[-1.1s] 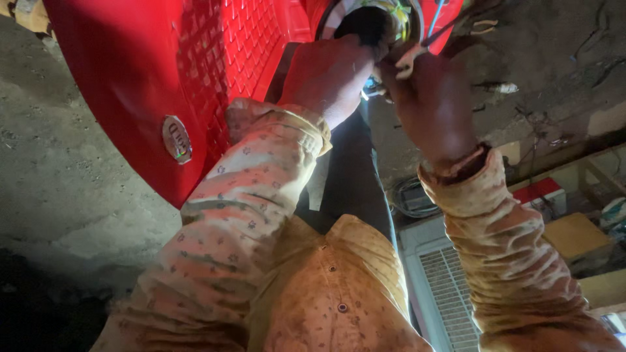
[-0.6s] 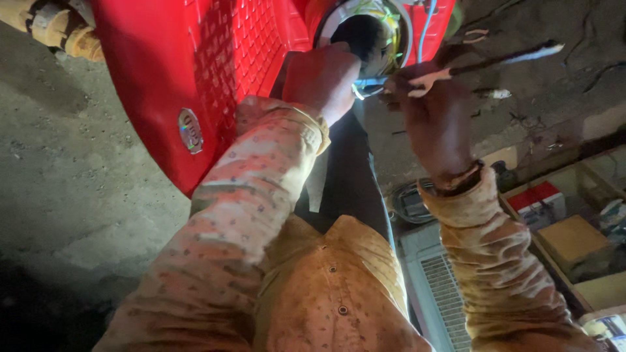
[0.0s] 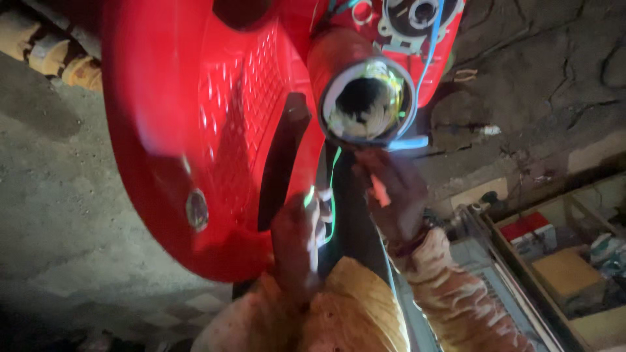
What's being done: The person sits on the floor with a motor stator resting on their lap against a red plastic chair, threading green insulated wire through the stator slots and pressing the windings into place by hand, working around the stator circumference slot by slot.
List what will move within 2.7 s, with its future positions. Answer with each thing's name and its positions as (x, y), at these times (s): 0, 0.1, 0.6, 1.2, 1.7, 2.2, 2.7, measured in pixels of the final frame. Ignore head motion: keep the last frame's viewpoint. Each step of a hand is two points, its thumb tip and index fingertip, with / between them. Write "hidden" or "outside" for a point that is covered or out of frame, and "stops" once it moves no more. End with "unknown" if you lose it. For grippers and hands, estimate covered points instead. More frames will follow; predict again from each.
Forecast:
cylindrical metal motor stator: (360, 88) (360, 88) (357, 92) (360, 102) (358, 100) stops
green insulated wire: (333, 196) (334, 195) (334, 238) (340, 205) (338, 204) (362, 214) (361, 229)
thin dark rod with pink end: (381, 194) (369, 200) (332, 220) (383, 225) (381, 222) (379, 214) (379, 207)
left hand: (317, 196)/(327, 194) (321, 204)/(328, 200) (321, 201)/(331, 202) (320, 196)/(334, 200) (323, 192)/(335, 199) (317, 183)/(326, 185) (350, 213)/(355, 218)
right hand: (365, 175)/(365, 157) (358, 180)/(359, 159) (349, 184)/(330, 158) (366, 199)/(362, 174) (360, 183)/(364, 162) (363, 263)/(359, 258) (395, 256)/(388, 251)

